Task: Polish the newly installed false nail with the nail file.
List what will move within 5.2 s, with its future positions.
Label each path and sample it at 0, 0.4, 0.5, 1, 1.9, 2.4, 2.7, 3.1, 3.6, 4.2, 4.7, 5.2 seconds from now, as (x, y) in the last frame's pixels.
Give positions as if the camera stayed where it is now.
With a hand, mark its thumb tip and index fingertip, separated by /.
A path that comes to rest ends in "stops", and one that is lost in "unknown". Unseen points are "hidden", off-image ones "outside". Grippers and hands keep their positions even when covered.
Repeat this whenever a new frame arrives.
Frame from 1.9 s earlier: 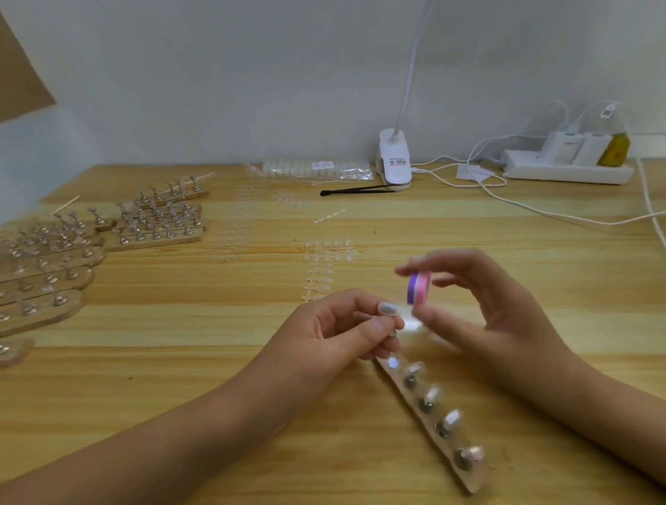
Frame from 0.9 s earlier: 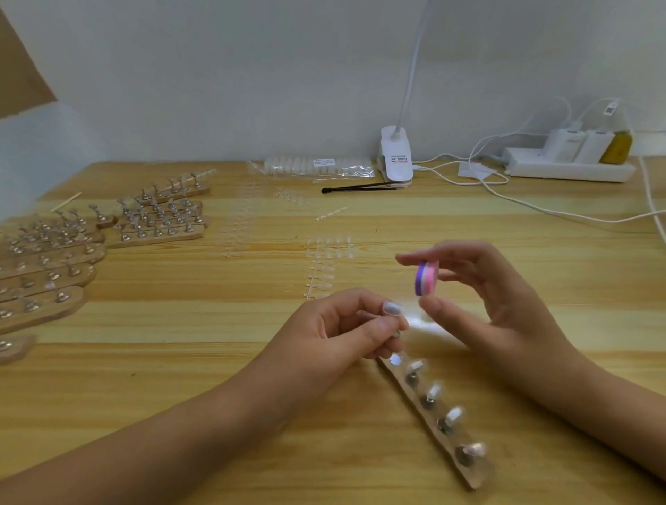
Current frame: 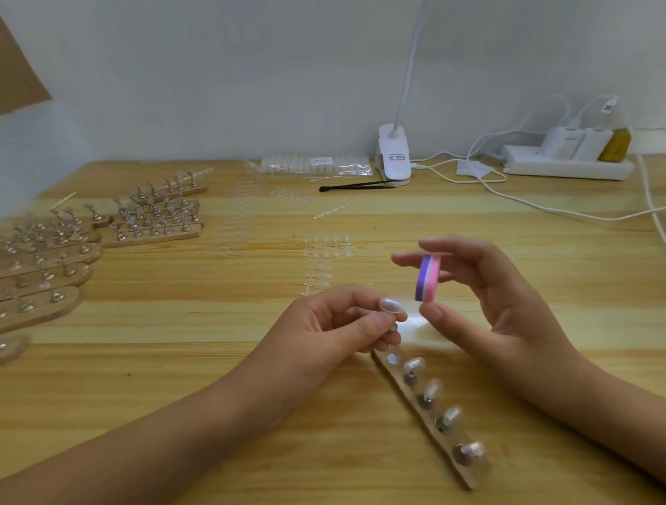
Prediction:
pink and purple nail buffer: (428, 278) (444, 282) (441, 294) (422, 330) (415, 320) (427, 306) (416, 322) (425, 277) (416, 276) (421, 288) (416, 290) (421, 295)
left hand: (395, 316)/(409, 317) (392, 322)/(398, 311) (393, 323)/(400, 309) (399, 328)/(397, 324) (389, 322)/(390, 320) (391, 320)/(395, 321) (399, 322)/(391, 321) stops
right hand: (423, 305)/(423, 245) (443, 309)/(428, 252) (444, 319)/(424, 259) (416, 345)/(421, 288) (415, 332)/(412, 286) (425, 318)/(415, 278) (418, 326)/(410, 287) (427, 301)/(421, 262) (422, 298)/(413, 263) (418, 303)/(411, 261) (413, 305)/(406, 265) (417, 306)/(408, 259)

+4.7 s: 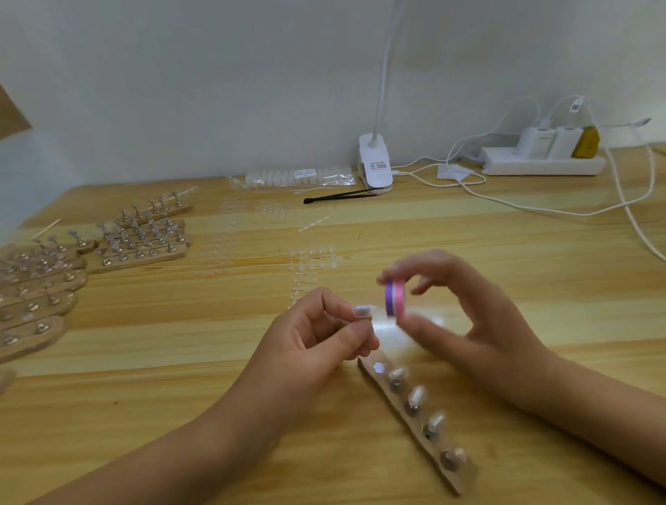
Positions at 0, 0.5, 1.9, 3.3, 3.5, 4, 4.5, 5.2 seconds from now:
pink and purple nail buffer: (394, 299) (399, 304) (398, 282) (387, 307) (385, 320) (389, 294) (390, 289) (402, 271)
false nail on metal stand: (364, 313) (366, 317) (372, 321) (363, 312) (365, 312) (360, 308) (362, 311) (349, 302)
left hand: (372, 329)/(365, 331) (372, 331)/(367, 332) (372, 330)/(371, 336) (369, 324)/(365, 326) (370, 326)/(367, 328) (367, 321)/(362, 324) (366, 325)/(365, 325) (357, 308)/(359, 304)
right hand: (392, 314)/(384, 275) (396, 315)/(385, 269) (400, 307)/(393, 262) (387, 325)/(384, 279) (386, 327)/(383, 280) (389, 319)/(384, 279) (392, 315)/(385, 275) (403, 288)/(392, 257)

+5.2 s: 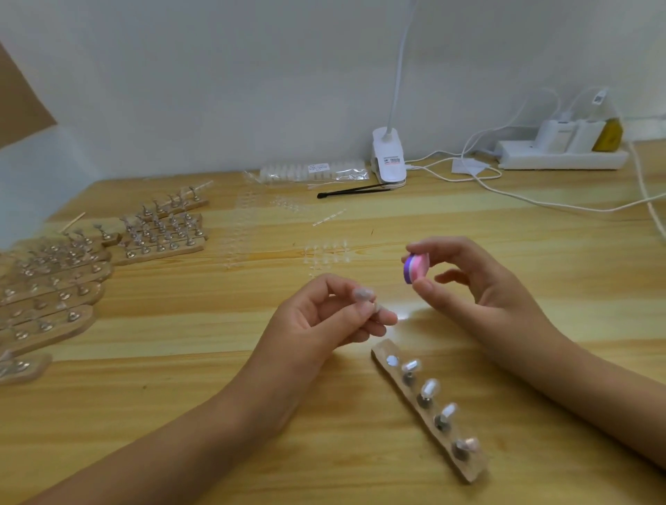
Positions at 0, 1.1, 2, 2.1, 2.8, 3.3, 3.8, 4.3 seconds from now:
pink and purple nail buffer: (416, 268) (432, 253) (444, 251) (446, 250) (405, 323) (416, 296) (405, 297) (409, 298)
wooden nail holder strip: (427, 411) (417, 396) stops
false nail on metal stand: (365, 298) (408, 335) stops
false nail on metal stand: (410, 373) (410, 373) (367, 306) (372, 308) (384, 311) (392, 318) (383, 311) (389, 317)
left hand: (373, 303)/(375, 300) (407, 359)/(398, 339) (388, 316)/(383, 312) (383, 320)/(389, 312) (388, 319)/(394, 317) (393, 328)/(398, 331) (385, 320)/(393, 323) (391, 322)/(389, 332)
right hand: (417, 285)/(406, 254) (445, 260)/(420, 242) (466, 233)/(416, 246) (469, 230)/(418, 246) (410, 342)/(399, 300) (417, 312)/(410, 275) (407, 319)/(400, 278) (415, 321)/(408, 280)

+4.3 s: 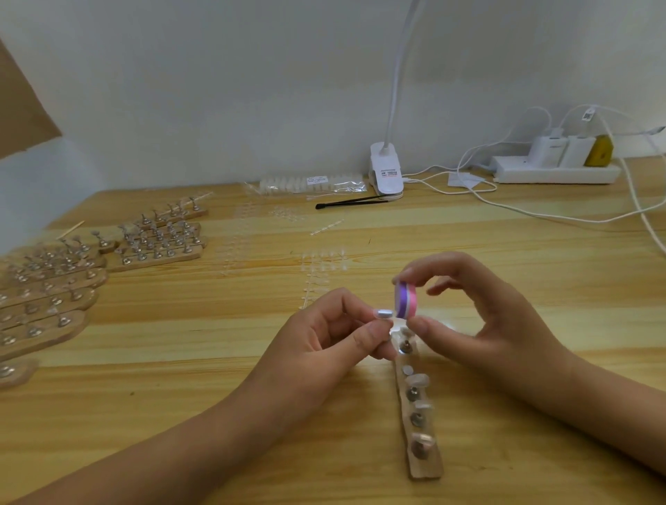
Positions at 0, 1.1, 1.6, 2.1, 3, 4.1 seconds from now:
pink and purple nail buffer: (406, 300) (409, 319) (405, 313) (419, 290) (422, 312) (409, 319)
false nail on metal stand: (385, 317) (386, 320) (386, 318) (387, 320) (375, 306) (387, 319)
left hand: (388, 323)/(385, 333) (387, 332)/(386, 337) (386, 330)/(382, 335) (388, 330)/(390, 326) (378, 317)/(379, 317) (388, 331)/(389, 326)
right hand: (412, 322)/(405, 281) (422, 330)/(407, 290) (414, 330)/(404, 286) (414, 306)/(401, 282) (421, 335)/(407, 265) (405, 346)/(400, 281)

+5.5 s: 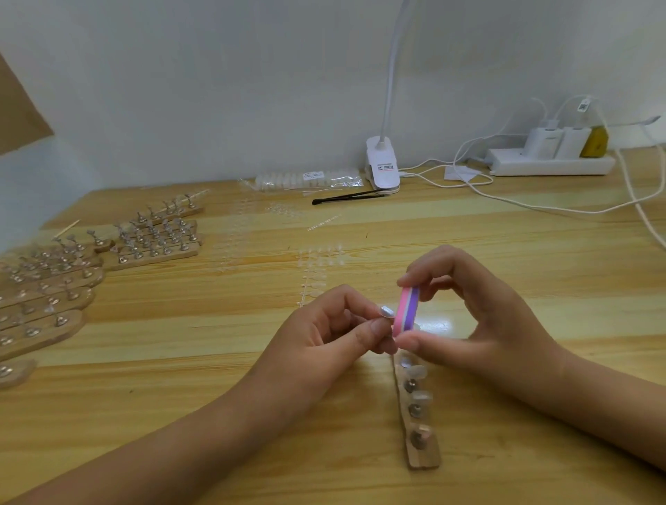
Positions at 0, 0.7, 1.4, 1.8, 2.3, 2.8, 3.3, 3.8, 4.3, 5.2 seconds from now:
pink and purple nail buffer: (406, 310) (410, 331) (405, 316) (406, 308) (401, 309) (403, 307) (432, 317) (439, 297) (435, 272) (458, 272)
false nail on metal stand: (387, 313) (391, 318) (389, 318) (390, 320) (387, 316) (384, 312) (388, 315) (385, 315) (436, 361) (439, 353)
left hand: (385, 326)/(390, 330) (399, 333)/(390, 337) (400, 326)/(395, 328) (396, 330)/(393, 336) (391, 328)/(390, 331) (383, 323)/(394, 317) (385, 325)/(391, 318) (390, 331)/(394, 319) (401, 356)/(405, 350) (400, 377)/(402, 354)
right hand: (397, 339)/(402, 282) (397, 349)/(405, 297) (400, 341)/(408, 290) (403, 332)/(409, 288) (401, 335)/(399, 287) (411, 314)/(394, 277) (425, 308)/(390, 279) (436, 298)/(407, 247) (444, 267)/(414, 245) (429, 359)/(423, 349)

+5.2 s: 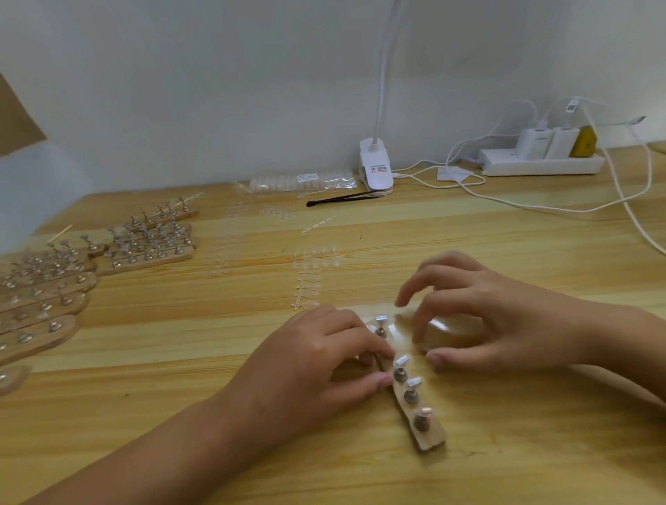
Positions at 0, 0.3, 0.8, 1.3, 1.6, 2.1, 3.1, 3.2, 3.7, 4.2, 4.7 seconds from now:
pink and purple nail buffer: (449, 271) (455, 271) (455, 271) (455, 271) (455, 271) (455, 271) (455, 271) (455, 271) (455, 271) (455, 271) (430, 260)
false nail on metal stand: (432, 352) (433, 349) (402, 339) (385, 341) stops
false nail on metal stand: (401, 369) (401, 369) (401, 369) (401, 369) (401, 369) (398, 364) (414, 362) (414, 360) (406, 356) (354, 271) (341, 265)
left hand: (394, 376)/(395, 353) (392, 376)/(394, 353) (391, 375)/(380, 370) (392, 374)/(382, 370) (392, 371)/(392, 359) (394, 374)/(398, 364) (411, 370)/(395, 368) (414, 371)/(398, 369) (405, 367)/(386, 367) (365, 296)/(359, 302) (352, 293)/(353, 285)
right hand: (422, 357)/(416, 348) (419, 343)/(421, 341) (396, 336)/(408, 321) (400, 335)/(392, 329) (410, 339)/(401, 337) (409, 358)/(401, 359) (406, 309)/(408, 346) (411, 309)/(405, 341) (404, 318)/(396, 338) (442, 263)/(435, 245) (440, 260)/(420, 252)

